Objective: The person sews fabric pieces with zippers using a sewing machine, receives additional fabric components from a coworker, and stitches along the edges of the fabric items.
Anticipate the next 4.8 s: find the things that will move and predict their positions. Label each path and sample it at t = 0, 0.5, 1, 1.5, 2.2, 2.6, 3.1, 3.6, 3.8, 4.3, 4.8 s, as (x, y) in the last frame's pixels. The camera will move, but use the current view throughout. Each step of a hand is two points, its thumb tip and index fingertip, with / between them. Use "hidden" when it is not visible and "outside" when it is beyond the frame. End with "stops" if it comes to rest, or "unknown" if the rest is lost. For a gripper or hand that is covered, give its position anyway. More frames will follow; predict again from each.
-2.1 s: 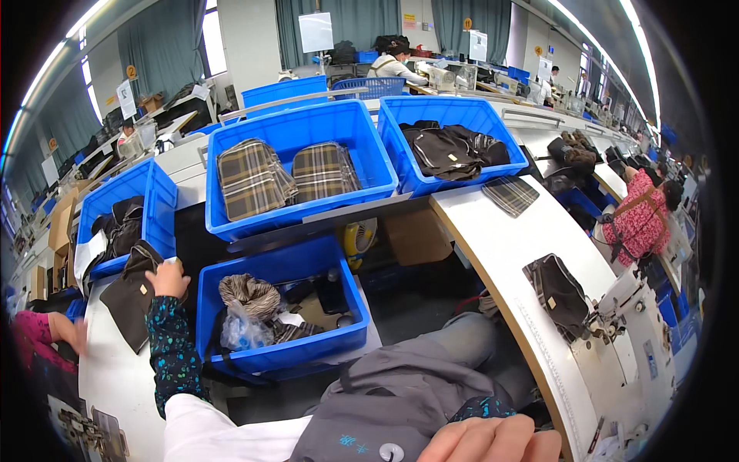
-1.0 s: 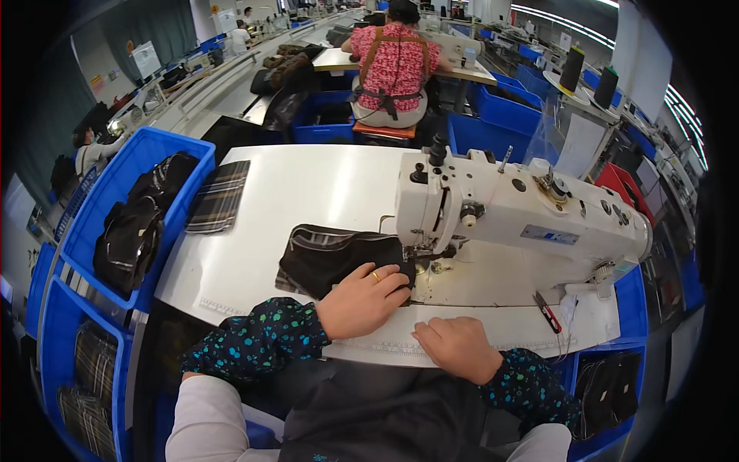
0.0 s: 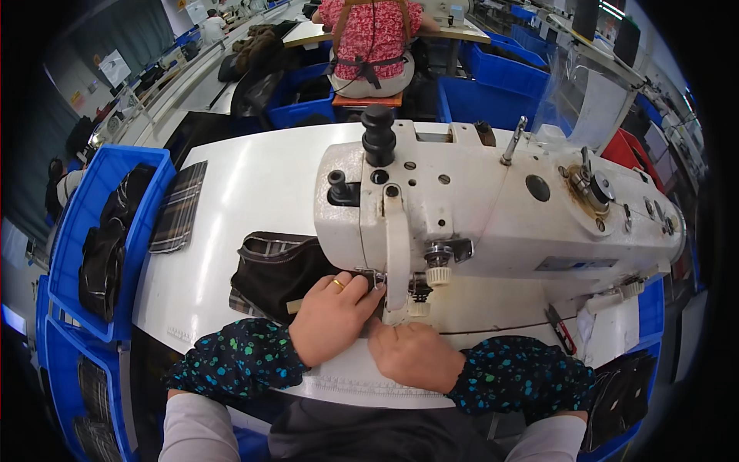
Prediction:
dark brown pouch with plaid lining and label: (296, 280) (286, 283) (283, 283) (292, 273) (291, 263) (292, 254) (291, 259) (289, 263) (286, 260) (282, 254) (298, 263)
left hand: (363, 314)/(379, 289) (371, 317)/(381, 287) (374, 311)/(383, 283) (361, 327)/(372, 308) (366, 310)/(377, 295) (357, 311)/(371, 295) (361, 314)/(375, 300) (363, 314)/(378, 300) (363, 309)/(376, 295) (359, 298)/(372, 283) (336, 297)/(359, 272)
right hand: (382, 339)/(384, 330) (385, 342)/(391, 342) (392, 344)/(387, 332) (390, 345)/(386, 330) (391, 333)/(381, 308) (394, 329)/(381, 304) (391, 334)/(383, 314) (394, 331)/(385, 311) (390, 332)/(383, 315) (386, 328)/(383, 317) (376, 337)/(376, 318)

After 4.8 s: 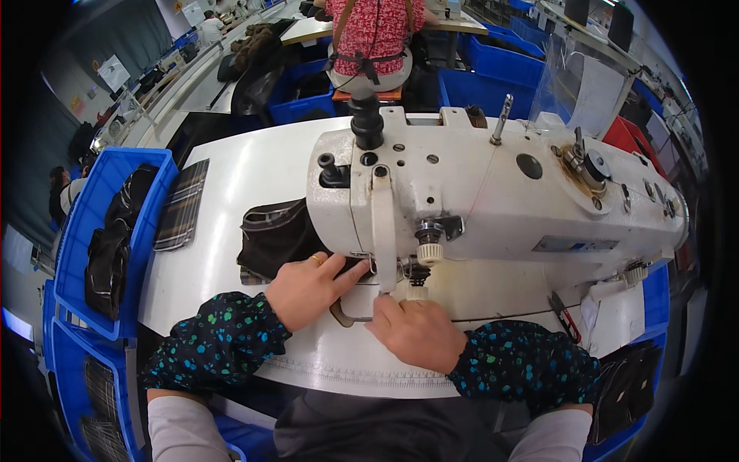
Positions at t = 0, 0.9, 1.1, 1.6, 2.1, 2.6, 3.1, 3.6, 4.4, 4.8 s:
dark brown pouch with plaid lining and label: (289, 241) (319, 296) (321, 299) (323, 293) (324, 302) (316, 286) (327, 290) (323, 277) (308, 258) (307, 256)
left hand: (337, 288)/(360, 263) (353, 310)/(366, 283) (359, 322)/(370, 295) (362, 316)/(371, 285) (360, 347)/(378, 313) (362, 324)/(376, 289) (350, 353)/(372, 332) (358, 332)/(378, 313) (346, 302)/(369, 285) (351, 310)/(376, 289)
right hand: (378, 327)/(378, 308) (373, 354)/(378, 344) (378, 355)/(382, 350) (384, 343)/(386, 331) (382, 363)/(387, 350) (386, 334)/(387, 317) (383, 375)/(382, 354) (377, 367)/(380, 351) (382, 331)/(374, 308) (380, 334)/(370, 309)

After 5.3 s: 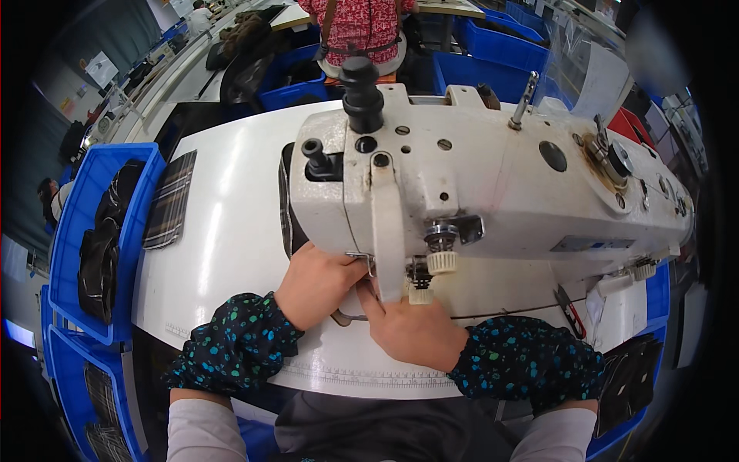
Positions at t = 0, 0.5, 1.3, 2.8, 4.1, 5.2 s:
dark brown pouch with plaid lining and label: (291, 219) (274, 242) (275, 262) (286, 285) (296, 260) (276, 242)
left hand: (355, 278)/(363, 266) (364, 281)/(371, 268) (367, 290)/(367, 282) (368, 276)/(362, 267) (355, 259)/(357, 233) (327, 271)/(359, 261)
right hand: (380, 314)/(367, 279) (385, 317)/(375, 292) (387, 315)/(380, 295) (390, 315)/(387, 300) (404, 314)/(390, 286) (386, 301)/(381, 284)

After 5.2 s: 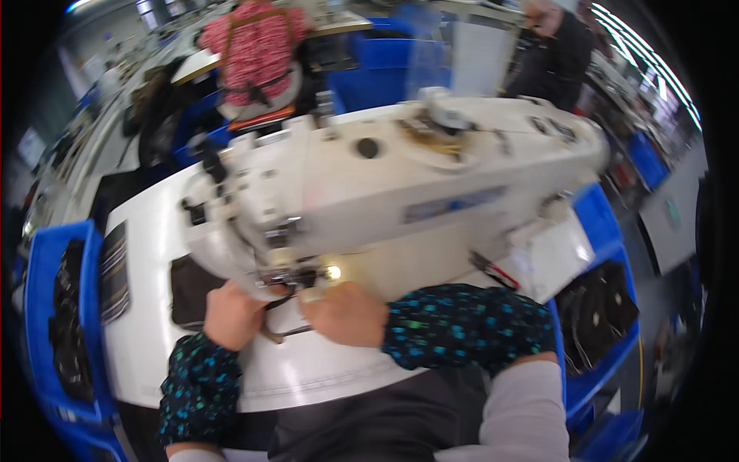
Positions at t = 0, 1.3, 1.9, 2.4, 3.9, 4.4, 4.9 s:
dark brown pouch with plaid lining and label: (208, 291) (597, 314) (596, 309) hidden hidden hidden hidden
stack of dark brown zippered pouch pieces: hidden (628, 156) (648, 222) (609, 338) (71, 368) stops
plaid fabric panel: (113, 273) (113, 273) (113, 273) (113, 273) (113, 273) (112, 268) (216, 334)
dark brown pouch piece with zipper and label: hidden hidden hidden (620, 342) (66, 370) stops
left hand: (255, 304)/(278, 288) (215, 353)/(209, 344) (215, 351)/(212, 344) (247, 378)/(240, 366) (87, 305)/(87, 307) (123, 279)/(125, 286) (194, 329)/(178, 313)
right hand: (312, 316)/(303, 302) (630, 272)/(611, 264) (649, 219)/(640, 209) (595, 350)/(587, 327) (319, 337)/(315, 335) (316, 350)/(312, 349) (290, 377)/(264, 350)

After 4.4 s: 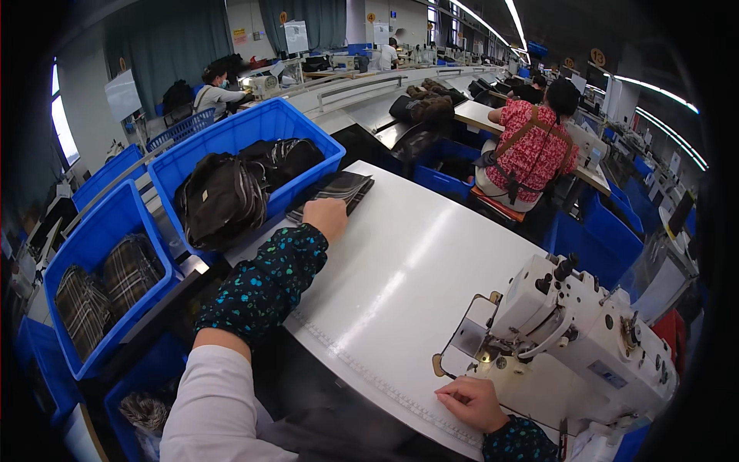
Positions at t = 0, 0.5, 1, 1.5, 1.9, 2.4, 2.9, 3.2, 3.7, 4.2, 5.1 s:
plaid fabric panel: (337, 195) (393, 327) (412, 318) (409, 321) (413, 343) (412, 344) (412, 344) (412, 344) (412, 344) (412, 344) (433, 315)
dark brown pouch piece with zipper and label: (217, 199) (217, 199) (219, 197) (231, 189) (239, 257) (347, 448) (371, 454) (362, 459) outside (363, 438) (352, 335)
left hand: (341, 213)/(335, 217) (388, 309)/(388, 288) (213, 192)/(215, 204) (232, 160)/(227, 164) (171, 231)/(174, 239) (314, 410)/(306, 401) outside/(360, 453) outside/(362, 459) (344, 443)/(355, 440) (256, 404)/(270, 395) (369, 317)/(375, 298)
right hand: (440, 397)/(438, 395) (397, 396)/(408, 366) (425, 379)/(439, 354) (425, 377)/(436, 361) (433, 391)/(438, 372) (404, 456)/outside (382, 443)/(379, 444) (378, 458)/(382, 456) outside outside (440, 387)/(452, 359)

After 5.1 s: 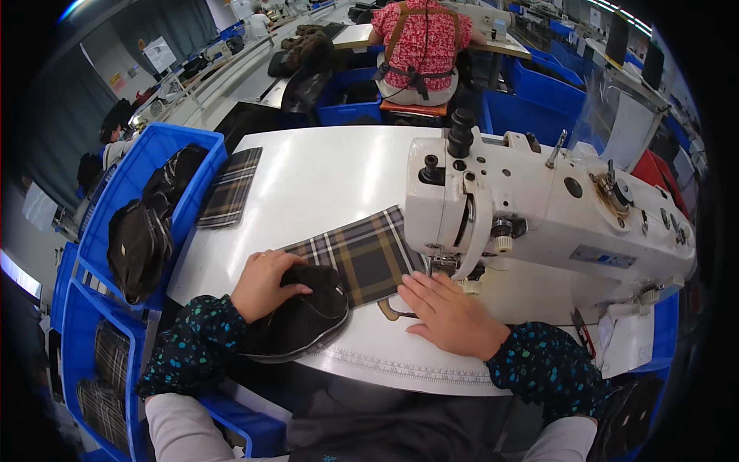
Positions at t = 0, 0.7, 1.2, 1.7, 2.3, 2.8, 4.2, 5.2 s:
plaid fabric panel: (356, 258) (403, 295) (365, 328) (366, 342) (369, 339) (370, 338) hidden hidden
dark brown pouch piece with zipper and label: (294, 312) (344, 298) (354, 295) (355, 307) stops
left hand: (304, 286)/(300, 265) (385, 290)/(377, 266) (392, 294)/(400, 264) (398, 281)/(399, 260) (411, 291)/(416, 267) (411, 294)/(408, 279) (409, 271)/(413, 260) (411, 280)/(416, 253)
right hand: (409, 328)/(407, 294) (392, 380)/(385, 350) (413, 329)/(410, 317) (414, 332)/(409, 317) (419, 337)/(417, 327) (423, 342)/(422, 332) (419, 336)/(424, 335) (416, 336)/(422, 333)

